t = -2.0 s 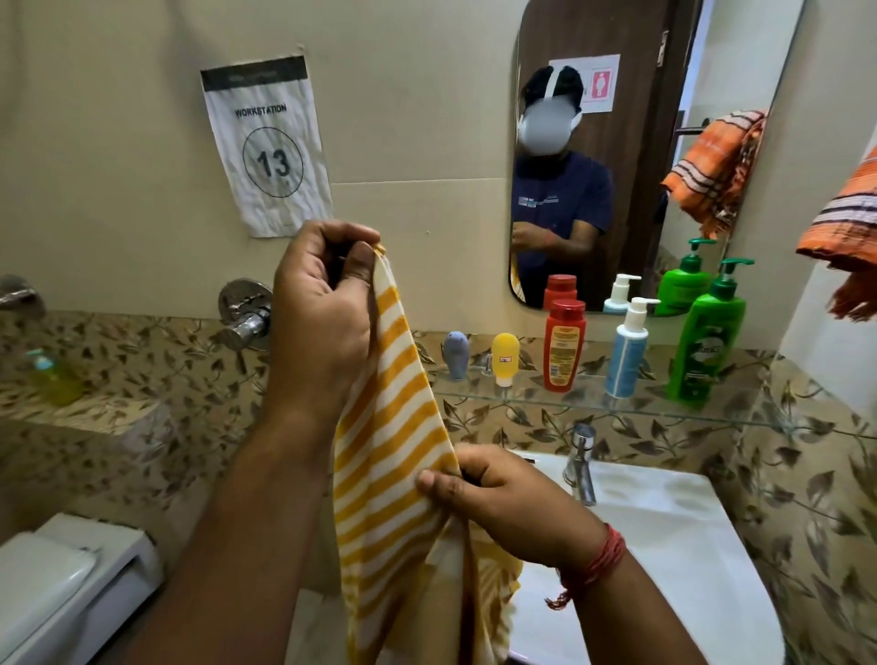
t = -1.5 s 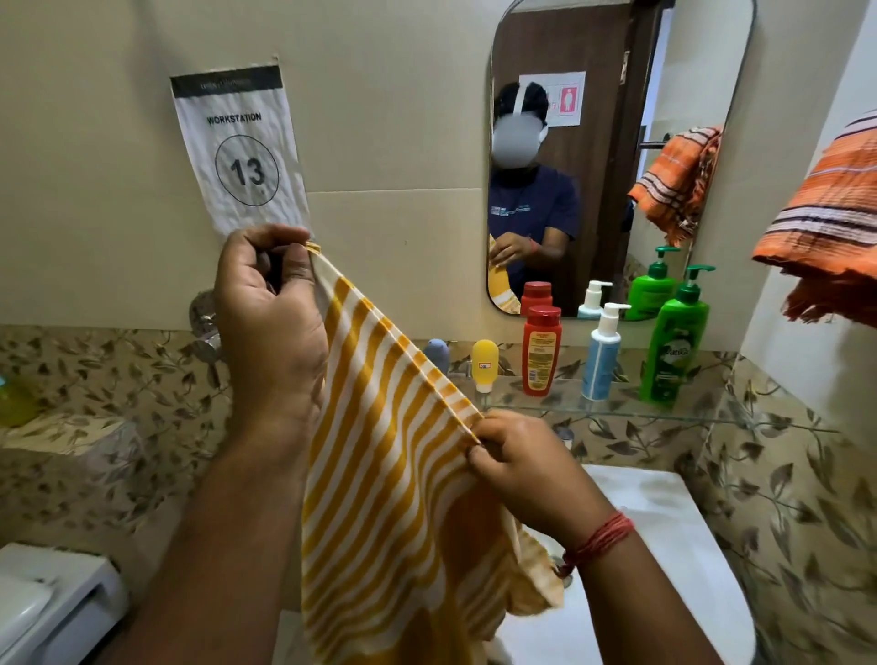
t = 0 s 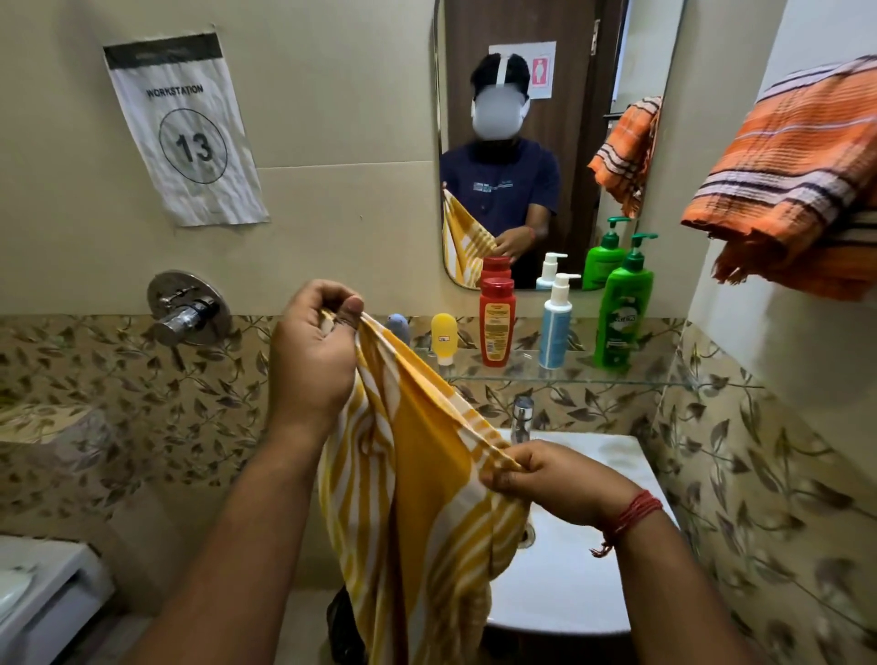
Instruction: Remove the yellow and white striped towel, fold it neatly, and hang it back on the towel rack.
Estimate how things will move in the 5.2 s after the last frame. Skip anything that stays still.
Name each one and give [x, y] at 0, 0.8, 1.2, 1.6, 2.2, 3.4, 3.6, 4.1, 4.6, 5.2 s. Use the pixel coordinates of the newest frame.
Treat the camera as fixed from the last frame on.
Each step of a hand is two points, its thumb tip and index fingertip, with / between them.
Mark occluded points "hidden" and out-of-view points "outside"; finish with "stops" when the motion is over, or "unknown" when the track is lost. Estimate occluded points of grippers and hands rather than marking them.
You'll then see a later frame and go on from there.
yellow and white striped towel: [418, 494] [409, 504] [406, 486] [369, 460] [378, 469] [458, 516] [441, 528] [329, 515] [268, 516] [285, 510]
left hand: [356, 296]/[358, 302] [308, 293]/[311, 297] [291, 258]/[290, 264] [233, 253]/[232, 256] [193, 301]/[190, 299] [436, 296]/[452, 330] [418, 305]/[453, 331] [295, 327]/[309, 294] [270, 347]/[271, 333] [293, 350]/[298, 342]
right hand: [475, 472]/[481, 492] [497, 459]/[521, 478] [440, 538]/[475, 541] [460, 509]/[468, 510] [537, 454]/[525, 452] [463, 351]/[452, 368] [443, 351]/[430, 363] [326, 338]/[308, 309] [267, 365]/[259, 355] [301, 394]/[320, 372]

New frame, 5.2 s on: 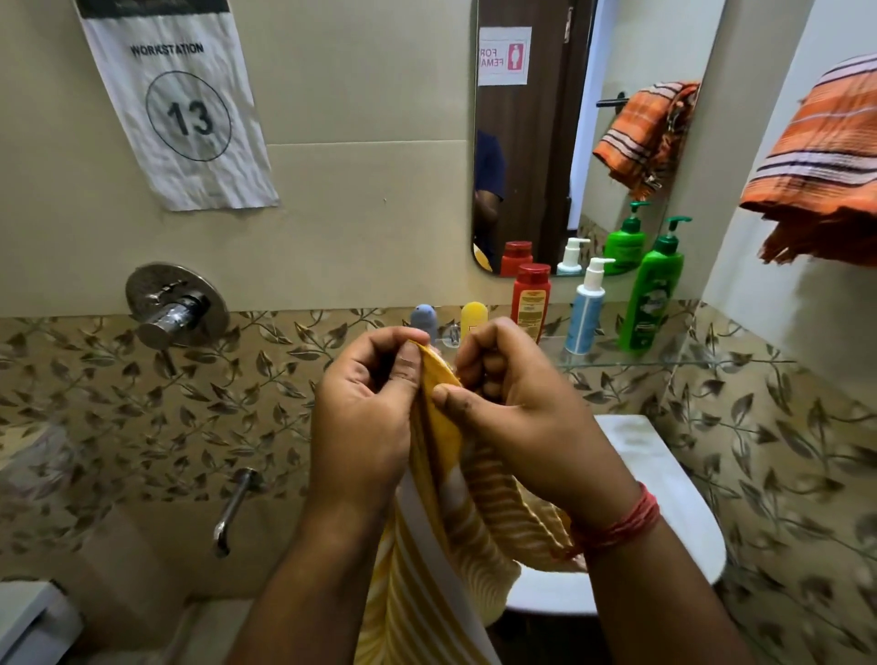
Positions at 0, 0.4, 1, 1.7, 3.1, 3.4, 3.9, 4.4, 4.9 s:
yellow and white striped towel: [441, 528] [434, 527] [443, 528] [480, 512] [589, 503] [590, 503] [586, 513] [606, 511] [612, 503]
left hand: [408, 345]/[428, 336] [373, 322]/[395, 317] [374, 315]/[394, 309] [318, 327]/[328, 309] [347, 343]/[361, 333] [354, 349]/[363, 336] [356, 348]/[362, 334] [372, 325]/[378, 313] [382, 319]/[390, 306]
right hand: [436, 394]/[452, 368] [441, 423]/[434, 432] [485, 579]/[475, 574] [581, 492]/[587, 484] [735, 370]/[729, 351] [741, 335]/[742, 310] [749, 345]/[754, 323] [785, 337]/[810, 328] [792, 388]/[791, 370]

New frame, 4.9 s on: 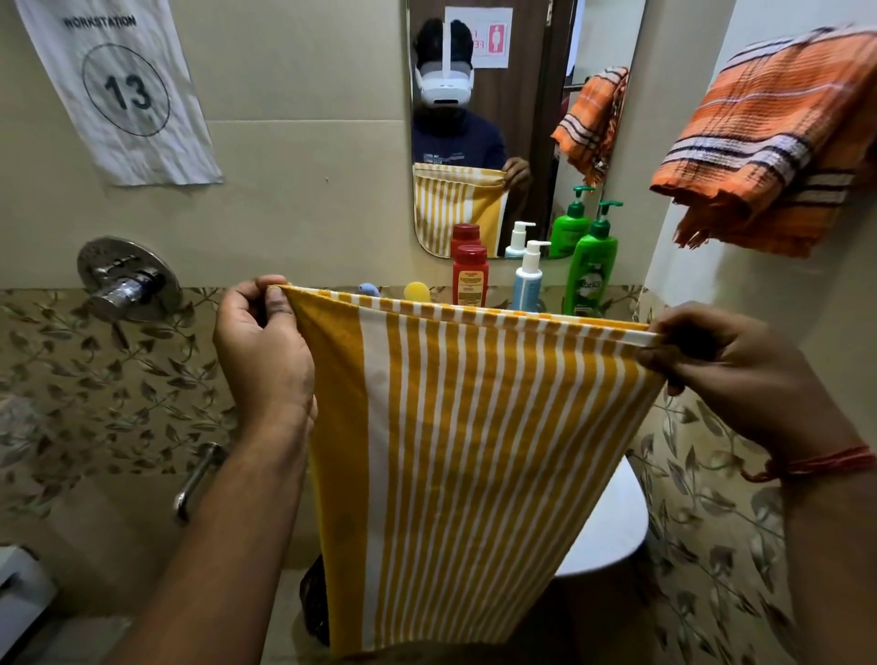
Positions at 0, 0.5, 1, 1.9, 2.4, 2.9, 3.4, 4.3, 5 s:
yellow and white striped towel: [466, 459] [482, 451] [484, 455] [480, 444] [461, 428] [464, 434] [449, 452] [449, 436] [446, 439]
left hand: [265, 286]/[274, 275] [297, 282]/[298, 269] [306, 318]/[338, 299] [302, 279]/[314, 258] [291, 262]/[297, 239] [341, 299]/[369, 294] [444, 310]/[466, 305] [447, 306]/[451, 311] [435, 288]/[443, 291]
right hand: [644, 358]/[642, 341] [660, 325]/[657, 309] [652, 331]/[623, 325] [651, 331]/[635, 319] [640, 345]/[620, 341] [580, 345]/[576, 337] [467, 304]/[462, 287] [474, 304]/[472, 302] [458, 324]/[448, 309]

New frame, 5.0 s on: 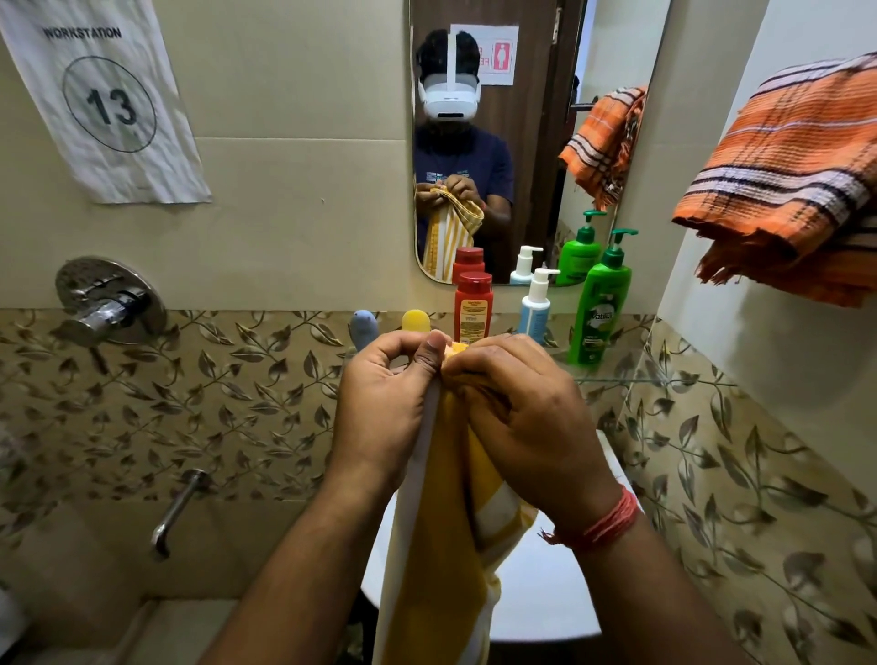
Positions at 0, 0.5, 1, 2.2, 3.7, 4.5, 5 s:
yellow and white striped towel: [445, 521] [460, 509] [452, 479] [474, 453] [509, 451] [521, 506] [504, 484]
left hand: [436, 338]/[445, 340] [455, 357]/[463, 337] [423, 329]/[429, 322] [395, 265]/[397, 255] [476, 378]/[449, 289] [464, 413]/[452, 361] [474, 377]/[444, 287]
right hand: [462, 381]/[450, 363] [461, 369]/[467, 337] [514, 382]/[516, 361] [558, 276]/[555, 238] [570, 400]/[554, 361] [575, 398]/[549, 375] [588, 378]/[609, 322]

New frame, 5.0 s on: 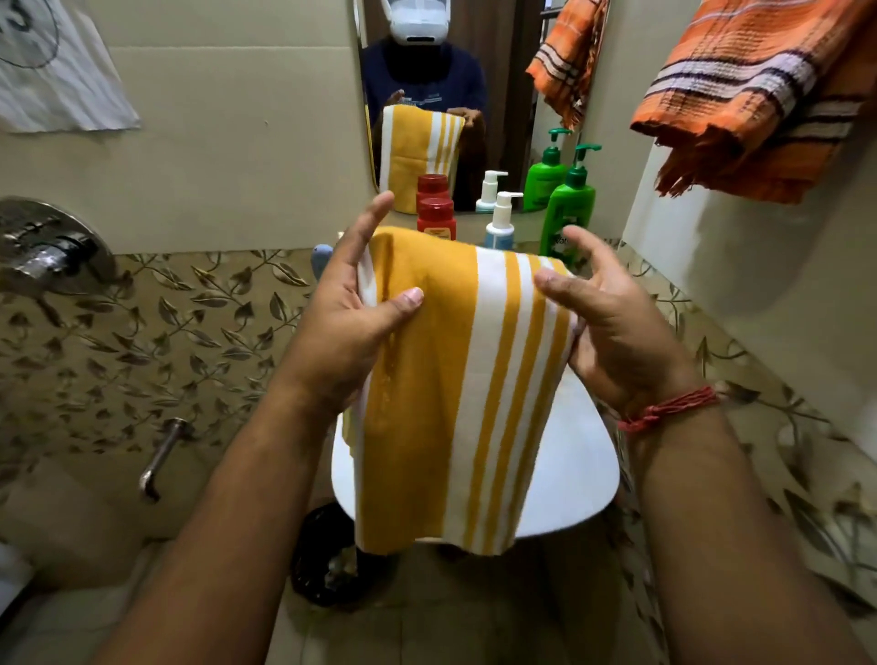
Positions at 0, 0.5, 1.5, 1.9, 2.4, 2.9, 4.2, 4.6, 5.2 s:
yellow and white striped towel: [455, 391] [441, 382] [452, 355] [453, 347] [597, 269] outside outside outside outside
left hand: [420, 289]/[385, 196] [409, 266]/[394, 220] [366, 228]/[367, 160] [368, 208]/[374, 176] [567, 83]/[544, 50] outside outside outside outside
right hand: [533, 283]/[559, 232] [513, 277]/[540, 232] [563, 228]/[565, 160] [552, 203]/[554, 182] [811, 61]/[853, 25] unknown

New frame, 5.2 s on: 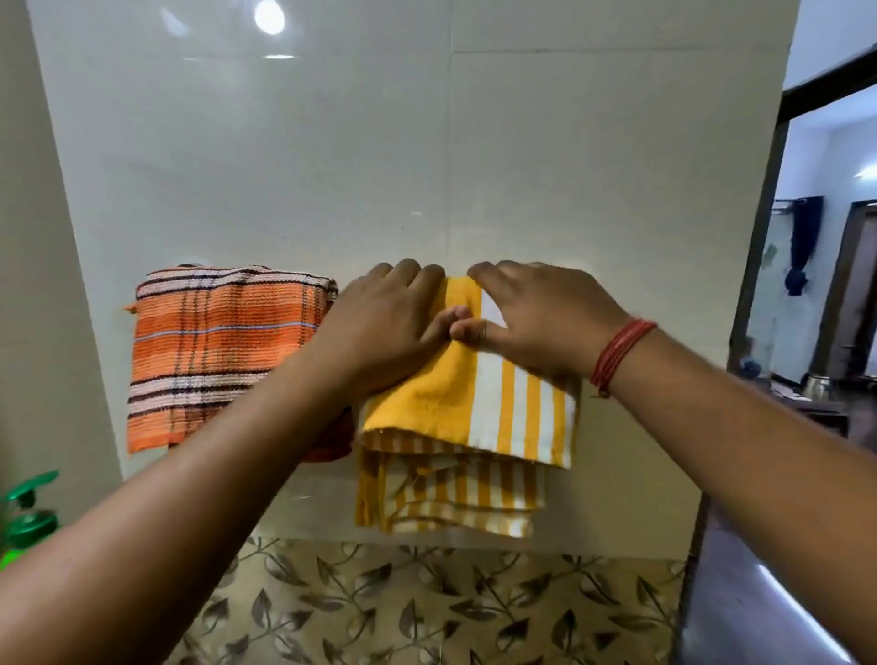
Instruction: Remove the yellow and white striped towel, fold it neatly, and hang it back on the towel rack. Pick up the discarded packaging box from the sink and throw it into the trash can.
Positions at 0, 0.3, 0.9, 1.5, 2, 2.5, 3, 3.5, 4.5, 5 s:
yellow and white striped towel: [466, 398] [473, 386] [503, 389] [503, 389] [503, 389] hidden hidden hidden hidden hidden
left hand: [463, 305]/[439, 284] [458, 325]/[431, 275] [370, 357]/[349, 286] [28, 652]/outside outside outside unknown
right hand: [452, 320]/[468, 279] [465, 333]/[483, 274] [380, 355]/[381, 291] [54, 602]/[38, 492] outside outside outside outside unknown

